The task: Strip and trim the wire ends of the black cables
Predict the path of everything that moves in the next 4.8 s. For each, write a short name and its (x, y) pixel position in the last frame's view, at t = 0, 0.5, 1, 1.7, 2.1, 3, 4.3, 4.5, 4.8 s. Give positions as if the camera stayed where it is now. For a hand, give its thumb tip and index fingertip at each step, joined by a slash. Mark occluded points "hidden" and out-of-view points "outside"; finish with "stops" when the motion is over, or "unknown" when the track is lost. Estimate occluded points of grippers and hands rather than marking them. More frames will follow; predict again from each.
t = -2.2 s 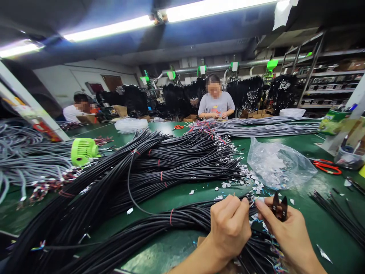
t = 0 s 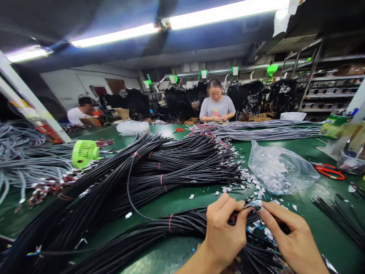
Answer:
small black thread snips: (284, 226) (286, 226) (286, 214) (281, 207) (273, 203) (307, 195) (286, 224) (283, 213) (287, 219)
black cable with colored wires: (242, 207) (246, 205) (244, 205) (247, 211) (247, 211) (248, 210) (247, 207) stops
left hand: (245, 205)/(248, 213) (249, 204)/(253, 222) (255, 205)/(250, 212) (256, 214)/(256, 218) (253, 214)/(251, 218) (254, 212)/(256, 225) (256, 210)/(253, 221) (258, 208)/(255, 227) (259, 210)/(256, 225)
right hand: (259, 213)/(253, 205) (262, 214)/(256, 205) (266, 208)/(266, 202) (260, 209)/(265, 214) (259, 210)/(260, 212) (286, 190)/(289, 196) (262, 211)/(262, 215) (264, 209)/(259, 199) (260, 213)/(257, 196)

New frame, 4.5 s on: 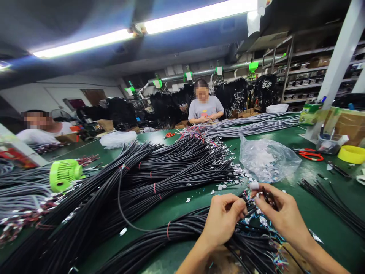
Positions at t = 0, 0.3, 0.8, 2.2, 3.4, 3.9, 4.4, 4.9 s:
small black thread snips: (269, 199) (273, 203) (273, 200) (266, 202) (261, 207) (270, 199) (274, 211) (270, 203)
black cable with colored wires: (240, 198) (241, 199) (242, 199) (234, 193) (229, 197) (235, 197) stops
left hand: (247, 199)/(247, 216) (248, 201)/(248, 215) (245, 198)/(247, 209) (237, 197)/(242, 191) (238, 195)/(232, 201) (240, 196)/(244, 210) (246, 200)/(242, 219) (242, 198)/(242, 218)
right hand: (253, 198)/(249, 191) (250, 202)/(247, 188) (255, 199)/(251, 189) (252, 195)/(247, 191) (246, 202)/(240, 192) (250, 194)/(246, 188) (255, 205)/(246, 196) (254, 199)/(246, 185)

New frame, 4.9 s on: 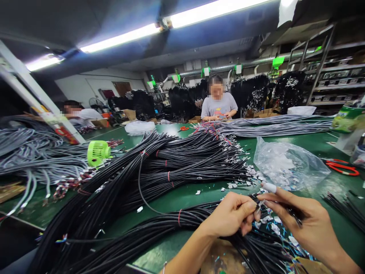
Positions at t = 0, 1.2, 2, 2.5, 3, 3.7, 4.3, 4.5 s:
small black thread snips: (293, 212) (291, 217) (307, 187) (289, 211) (290, 215) (285, 213) stops
black cable with colored wires: (253, 200) (258, 202) (256, 208) (251, 200) (254, 199) (247, 200) stops
left hand: (260, 201)/(257, 222) (266, 207)/(260, 224) (260, 208)/(261, 212) (257, 199)/(261, 212) (261, 200)/(259, 220) (246, 206)/(264, 214) stops
right hand: (272, 205)/(265, 189) (270, 207)/(266, 195) (277, 187)/(280, 182) (269, 202)/(264, 203) (270, 205)/(265, 206) (266, 205)/(259, 193) (262, 204)/(253, 201) (262, 205)/(253, 202)

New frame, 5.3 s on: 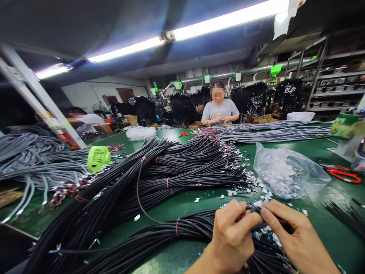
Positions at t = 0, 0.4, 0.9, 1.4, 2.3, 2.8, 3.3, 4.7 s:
small black thread snips: (285, 226) (287, 223) (285, 225) (285, 225) (291, 220) (278, 207) (275, 201) (293, 206)
black cable with colored wires: (244, 210) (246, 207) (244, 207) (244, 207) (250, 207) (253, 212) stops
left hand: (249, 215)/(265, 220) (246, 208)/(251, 207) (243, 207)/(249, 212) (242, 207)/(249, 214) (257, 205)/(256, 222) (259, 218)/(264, 229) (255, 209)/(258, 223) (257, 216)/(253, 222)
right hand: (261, 213)/(253, 209) (263, 212)/(257, 204) (261, 212)/(255, 206) (262, 213)/(255, 208) (266, 208)/(262, 205) (261, 209)/(263, 219) (261, 202)/(265, 215) (278, 196)/(282, 202)

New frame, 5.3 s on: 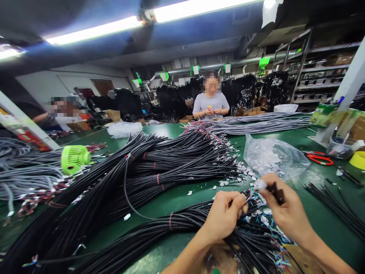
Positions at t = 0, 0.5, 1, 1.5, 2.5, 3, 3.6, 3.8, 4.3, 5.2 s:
small black thread snips: (277, 193) (269, 199) (273, 207) (311, 176) (283, 213) (280, 202) (279, 203) (275, 201) (284, 208) (276, 203)
left hand: (247, 193)/(243, 216) (250, 193)/(247, 213) (249, 194)/(244, 216) (247, 194)/(247, 213) (247, 195)/(242, 204) (248, 200)/(242, 207) (248, 200)/(243, 210) (249, 199)/(245, 207) (246, 194)/(246, 210) (248, 199)/(246, 201)
right hand: (262, 188)/(262, 191) (266, 200)/(254, 198) (256, 197)/(257, 204) (284, 173)/(283, 173) (261, 201)/(255, 198) (255, 197)/(256, 201) (255, 197)/(256, 207) (254, 198)/(254, 207) (262, 200)/(260, 201) (256, 198)/(255, 207)

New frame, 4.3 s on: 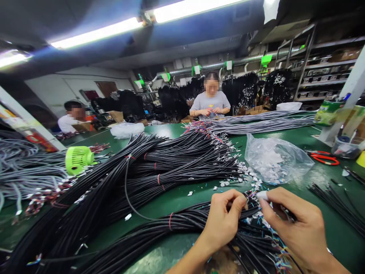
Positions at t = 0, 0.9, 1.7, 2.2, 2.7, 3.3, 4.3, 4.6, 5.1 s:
small black thread snips: (285, 211) (277, 205) (285, 208) (288, 200) (283, 202) (275, 197) (279, 210) (278, 210) (274, 210)
left hand: (246, 196)/(246, 213) (248, 201)/(245, 203) (247, 204)/(249, 203) (250, 202)/(252, 212) (247, 204)/(254, 194) (248, 203)/(247, 198) (247, 202)/(247, 202) (246, 202)/(246, 201) (242, 201)/(247, 194)
right hand: (262, 202)/(260, 203) (256, 201)/(255, 209) (259, 202)/(258, 192) (258, 198)/(255, 188) (256, 197)/(255, 189) (258, 193)/(254, 183) (255, 203)/(249, 208) (253, 203)/(251, 212) (253, 200)/(244, 197)

